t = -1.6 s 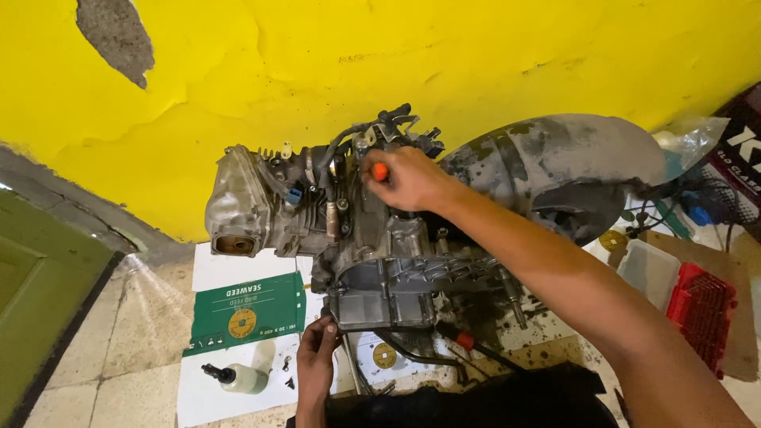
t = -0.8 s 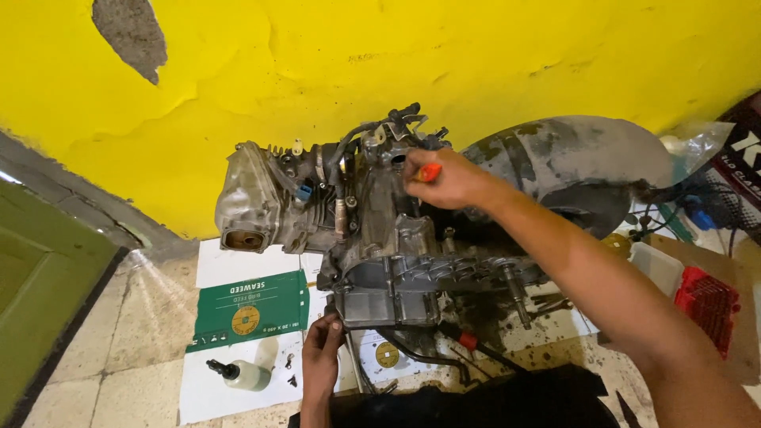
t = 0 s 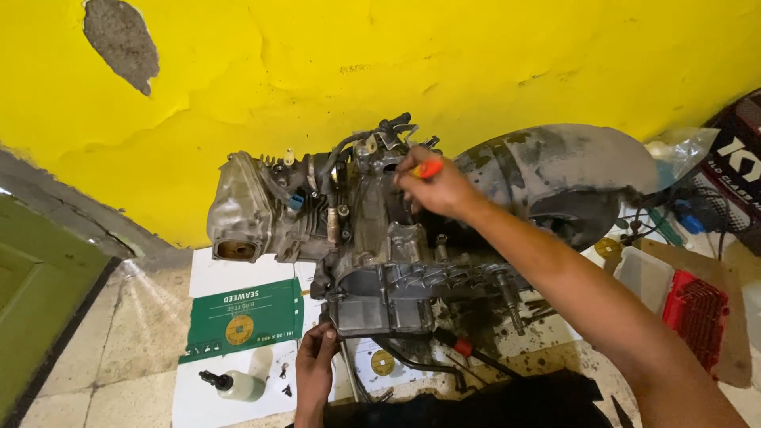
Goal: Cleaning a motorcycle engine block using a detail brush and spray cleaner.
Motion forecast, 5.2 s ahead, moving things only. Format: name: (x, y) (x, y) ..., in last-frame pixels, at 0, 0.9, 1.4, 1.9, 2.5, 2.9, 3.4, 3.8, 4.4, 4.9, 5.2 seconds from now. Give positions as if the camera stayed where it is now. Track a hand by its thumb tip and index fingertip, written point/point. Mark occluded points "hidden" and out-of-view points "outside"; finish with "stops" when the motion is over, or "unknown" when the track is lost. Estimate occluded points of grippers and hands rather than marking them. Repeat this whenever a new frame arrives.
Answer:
paintbrush with orange-tipped yellow handle: (420, 171) (427, 203) (427, 197) (431, 175) (435, 207) (431, 216) (424, 204) (424, 206) (413, 204) (429, 185) (428, 193)
right hand: (401, 189)/(400, 184) (418, 201)/(418, 195) (415, 187)/(428, 180) (423, 179)/(437, 176) (418, 201)/(428, 195) (422, 216)/(415, 200) (427, 208)/(411, 195) (422, 213)/(410, 201) (411, 210)/(407, 201) (419, 202)/(417, 193) (415, 212)/(411, 205)

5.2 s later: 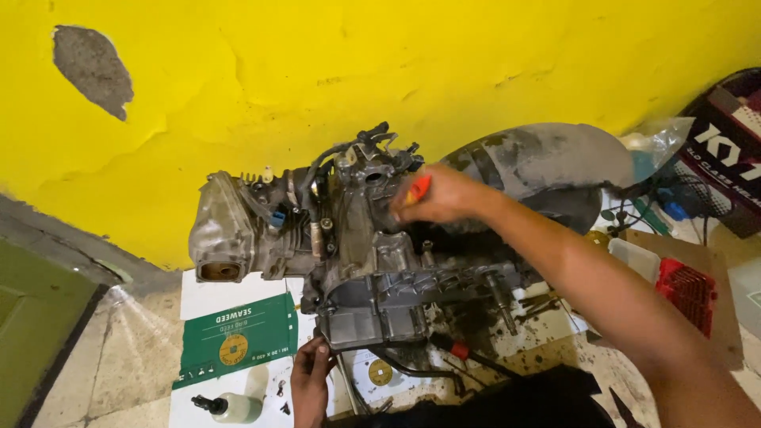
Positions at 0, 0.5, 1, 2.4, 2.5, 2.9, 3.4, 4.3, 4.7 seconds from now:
paintbrush with orange-tipped yellow handle: (411, 196) (385, 180) (402, 201) (385, 190) (394, 190) (393, 194) (393, 187) (403, 187) (406, 199)
right hand: (400, 217)/(396, 209) (378, 198)/(386, 202) (391, 220)/(390, 220) (384, 216)/(387, 213) (391, 216)/(398, 212) (396, 215)/(397, 214) (391, 208)/(408, 210) (387, 207)/(393, 207) (391, 218)/(392, 213)

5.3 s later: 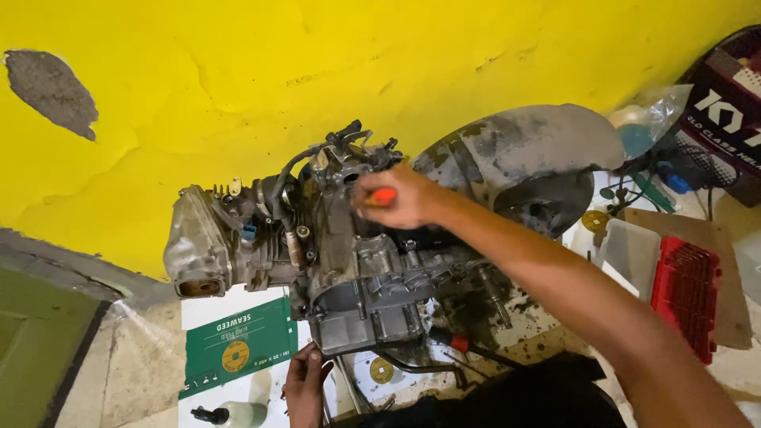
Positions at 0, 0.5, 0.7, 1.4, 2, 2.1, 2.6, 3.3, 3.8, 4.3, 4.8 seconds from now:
paintbrush with orange-tipped yellow handle: (376, 199) (392, 207) (378, 189) (392, 201) (377, 189) (376, 191) (373, 201) (390, 197) (372, 191) (388, 192) (391, 190)
right hand: (367, 215)/(370, 211) (381, 231)/(381, 226) (374, 212)/(379, 210) (384, 228)/(391, 229) (373, 205)/(378, 208) (365, 206)/(367, 204) (376, 213)/(384, 217) (382, 218)/(392, 220) (376, 203)/(377, 208) (374, 215)/(379, 218) (374, 214)/(381, 213)

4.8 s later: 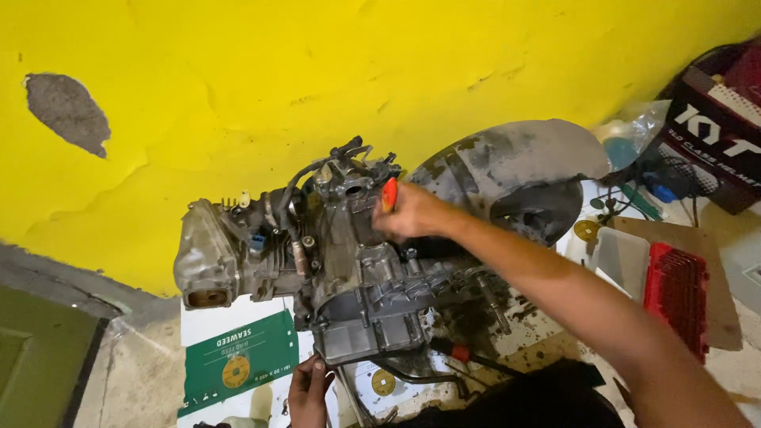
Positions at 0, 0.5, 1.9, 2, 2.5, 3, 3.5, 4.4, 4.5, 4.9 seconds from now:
paintbrush with orange-tipped yellow handle: (388, 202) (364, 215) (386, 210) (383, 214) (391, 227) (383, 227) (397, 212) (402, 230) (406, 224) (402, 211)
right hand: (372, 226)/(379, 225) (363, 220)/(358, 208) (386, 220)/(387, 210) (387, 221)/(386, 210) (386, 232)/(392, 223) (378, 232)/(380, 225) (387, 227)/(393, 219) (397, 236)/(403, 234) (394, 227)/(404, 227) (395, 221)/(393, 224)

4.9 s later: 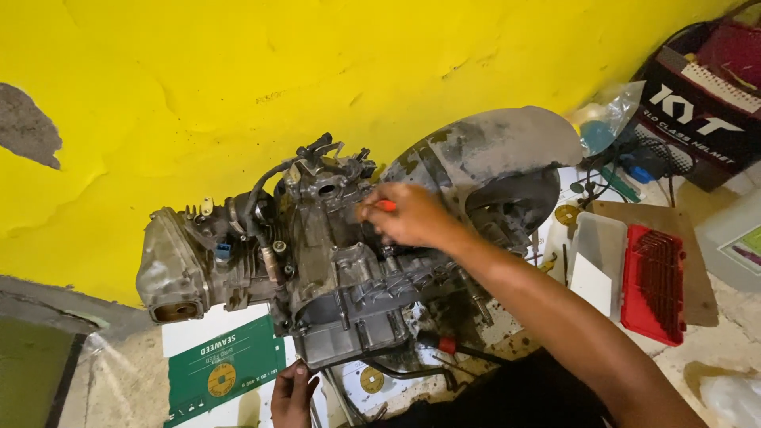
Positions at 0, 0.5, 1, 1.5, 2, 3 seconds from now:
paintbrush with orange-tipped yellow handle: (377, 206) (360, 198) (356, 204) (353, 197) (365, 209) (348, 193)
right hand: (370, 216)/(369, 219) (357, 213)/(360, 222) (363, 215)/(368, 229) (349, 203)/(353, 218) (358, 202)/(366, 216) (344, 204)/(360, 216)

